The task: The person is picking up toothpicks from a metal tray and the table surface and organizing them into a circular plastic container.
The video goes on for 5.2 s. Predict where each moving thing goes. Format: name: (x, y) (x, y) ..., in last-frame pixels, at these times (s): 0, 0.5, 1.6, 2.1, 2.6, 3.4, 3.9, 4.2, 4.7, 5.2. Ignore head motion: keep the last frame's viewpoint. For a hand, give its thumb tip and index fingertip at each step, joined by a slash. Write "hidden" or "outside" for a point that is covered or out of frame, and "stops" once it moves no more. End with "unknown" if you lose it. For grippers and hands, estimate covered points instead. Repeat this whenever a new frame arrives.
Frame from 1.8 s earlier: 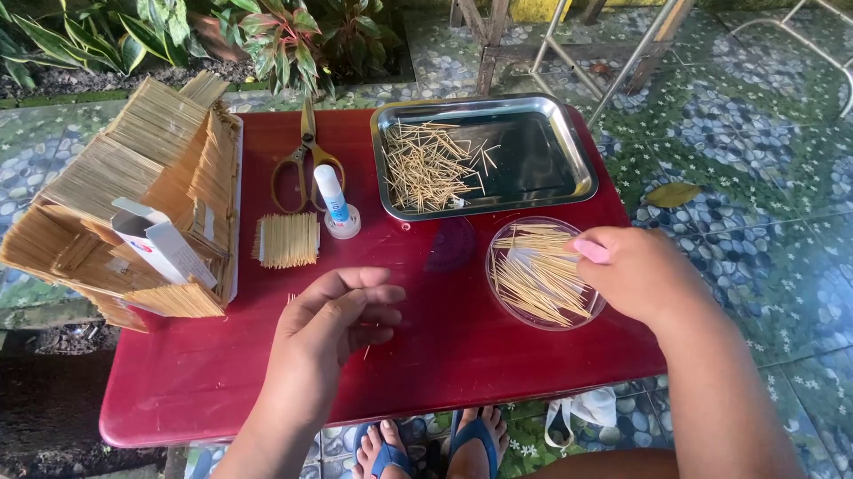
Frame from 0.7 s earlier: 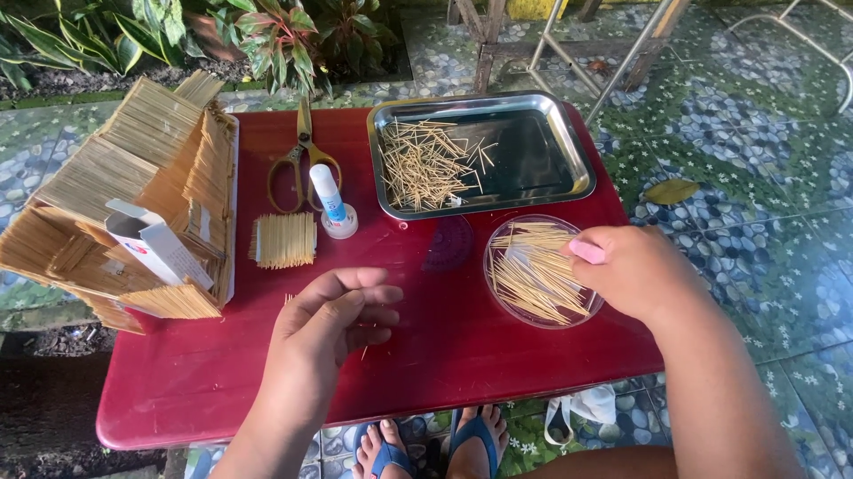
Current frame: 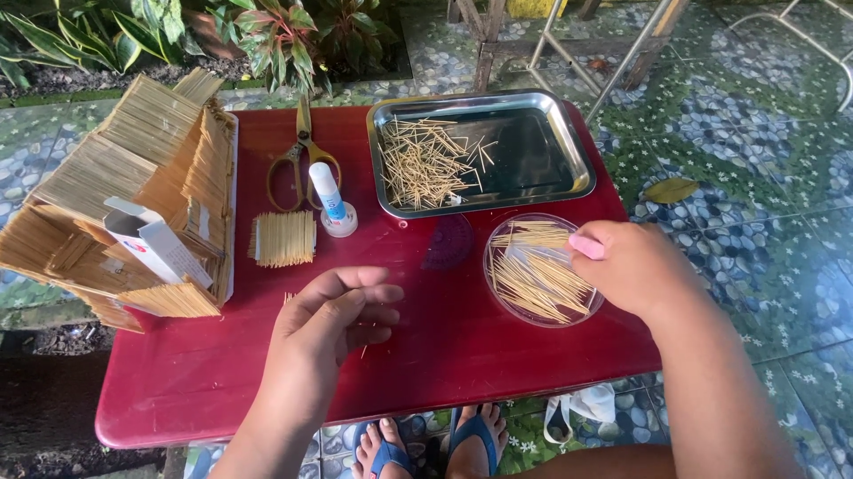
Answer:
small pink clipper: (586, 245) (589, 245) (590, 245) (603, 237) (584, 244) stops
right hand: (572, 251)/(576, 263) (571, 253)/(586, 272) (573, 247)/(584, 270) (588, 246)/(586, 246) (570, 249)/(575, 263) (568, 253)/(564, 257) (571, 252)/(557, 249) (574, 252)/(555, 245) (569, 254)/(558, 248) (572, 257)/(555, 256)

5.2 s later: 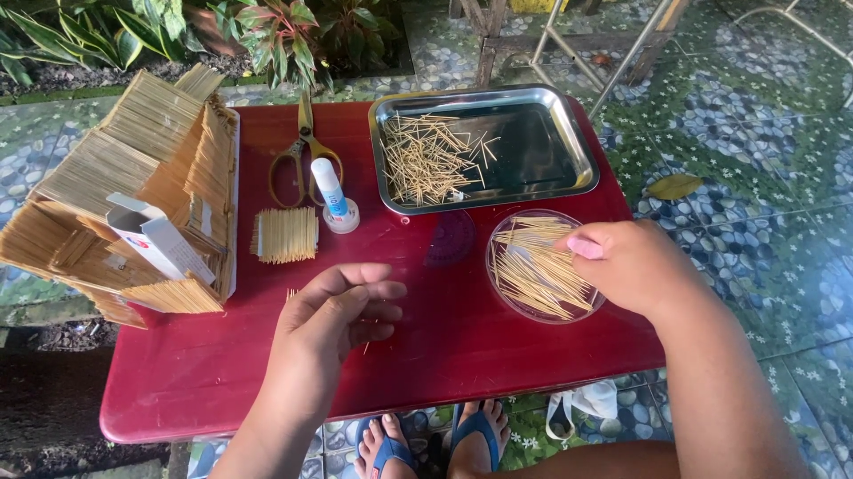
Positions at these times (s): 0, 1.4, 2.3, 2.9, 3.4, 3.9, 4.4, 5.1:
right hand: (575, 253)/(558, 252) (581, 241)/(578, 254) (577, 248)/(569, 248) (577, 247)/(569, 243) (577, 249)/(566, 248) (577, 248)/(566, 243) (578, 245)/(561, 244) (580, 249)/(568, 241)

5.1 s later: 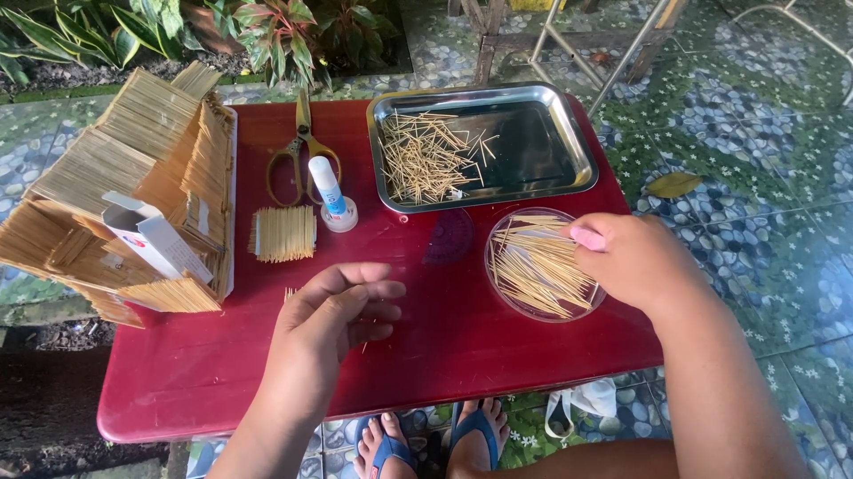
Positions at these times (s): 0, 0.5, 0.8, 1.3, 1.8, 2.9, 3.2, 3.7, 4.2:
small pink clipper: (588, 237) (591, 236) (590, 236) (590, 236) (591, 220) (575, 222) (563, 228) (583, 210) (462, 290)
left hand: (360, 292)/(387, 275) (360, 291)/(388, 276) (360, 292)/(388, 276) (360, 292)/(388, 276) (359, 292)/(387, 276) (362, 293)/(389, 278) (362, 293)/(389, 278) (368, 293)/(392, 278) (432, 308)/(441, 311)
right hand: (579, 247)/(567, 239) (580, 244)/(565, 247) (582, 243)/(568, 242) (584, 242)/(564, 234) (574, 227)/(580, 226) (577, 236)/(582, 237) (563, 247)/(581, 242) (571, 229)/(583, 237) (448, 318)/(470, 325)

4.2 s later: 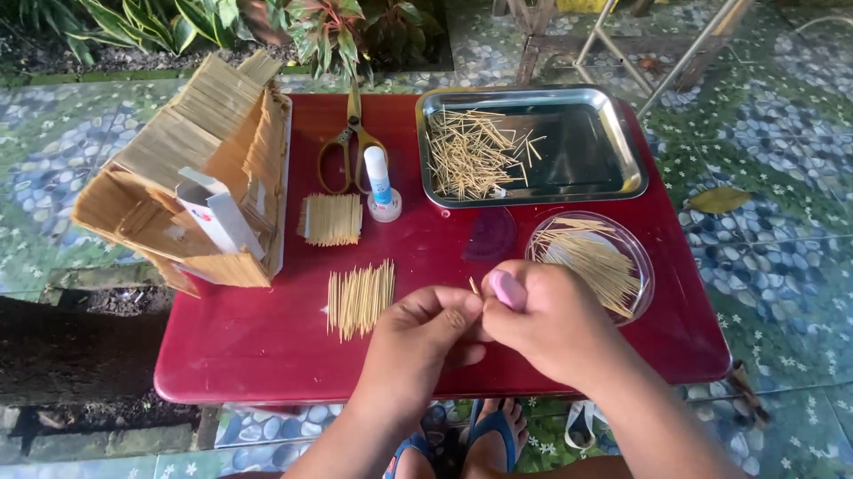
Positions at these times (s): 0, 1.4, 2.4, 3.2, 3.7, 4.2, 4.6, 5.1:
small pink clipper: (507, 287) (714, 196) (629, 237) (619, 239) (614, 238) (624, 232) stops
left hand: (476, 302)/(484, 306) (485, 219)/(479, 216) (397, 266)/(420, 267) (400, 268)/(421, 268) (401, 268)/(422, 268) (401, 268)/(421, 267) (403, 272)/(424, 269) (418, 277)/(435, 273)
right hand: (490, 314)/(513, 322) (674, 204)/(663, 192) (620, 246)/(596, 235) (613, 245)/(596, 223) (609, 240)/(590, 223) (613, 237)/(607, 234) (605, 229)/(607, 231) (604, 229)/(598, 258)

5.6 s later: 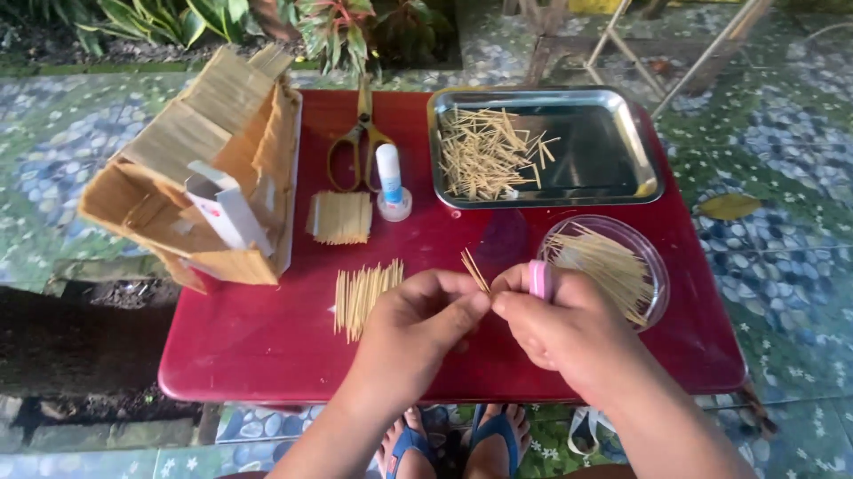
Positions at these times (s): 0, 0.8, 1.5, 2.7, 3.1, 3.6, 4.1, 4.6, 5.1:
small pink clipper: (538, 279) (526, 286) (602, 250) (617, 243) (649, 232) (660, 237) (631, 252) (594, 259) (583, 260)
small bunch of toothpicks: (475, 271) (462, 274) (434, 283) hidden hidden hidden hidden hidden hidden
left hand: (482, 302)/(485, 295) (468, 293)/(467, 303) (408, 264)/(414, 275) (458, 280)/(458, 274) (489, 167)/(485, 140) (440, 259)/(451, 241) (423, 267)/(440, 265) stops
right hand: (498, 300)/(493, 309) (484, 302)/(482, 319) (579, 256)/(562, 269) (596, 249)/(583, 262) (627, 243)/(622, 255) (639, 241)/(649, 271) (607, 259)/(608, 272) (589, 259)/(592, 257) (588, 270)/(597, 260)

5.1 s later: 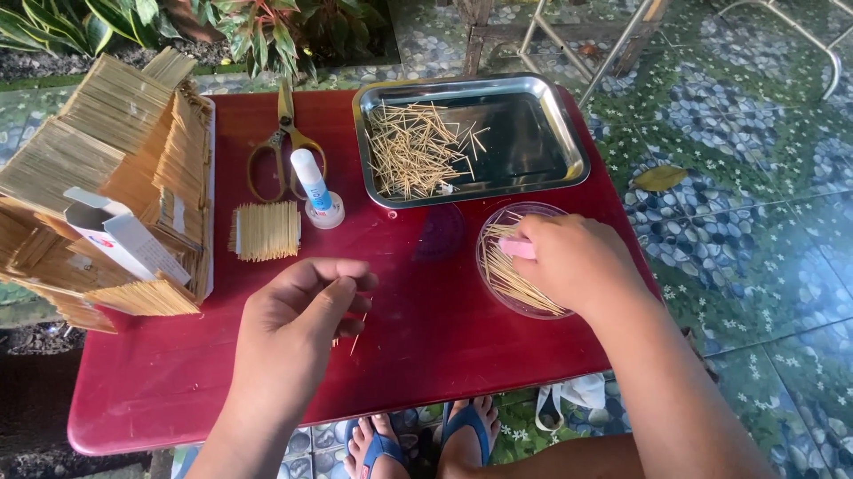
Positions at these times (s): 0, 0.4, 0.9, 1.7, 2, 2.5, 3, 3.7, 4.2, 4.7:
small pink clipper: (517, 247) (488, 255) (516, 239) (511, 242) (510, 242) (511, 243) (509, 244) (535, 223) (588, 197) (578, 194)
single wooden toothpick: hidden (442, 271) (388, 291) (385, 302) (380, 297) (371, 289) (387, 312) hidden hidden hidden
left hand: (346, 280)/(368, 274) (405, 302)/(409, 285) (390, 295)/(392, 286) (387, 299)/(391, 292) (393, 305)/(397, 295) (378, 310)/(376, 275) (384, 330)/(370, 317) (423, 203)/(419, 188) (350, 275)/(371, 264) (326, 279)/(351, 273)
right hand: (522, 257)/(530, 247) (450, 279)/(452, 291) (477, 262)/(463, 262) (473, 259)/(461, 262) (473, 260)/(462, 262) (472, 260)/(462, 261) (470, 260)/(460, 264) (502, 241)/(488, 235) (551, 208)/(530, 212) (543, 202)/(532, 209)

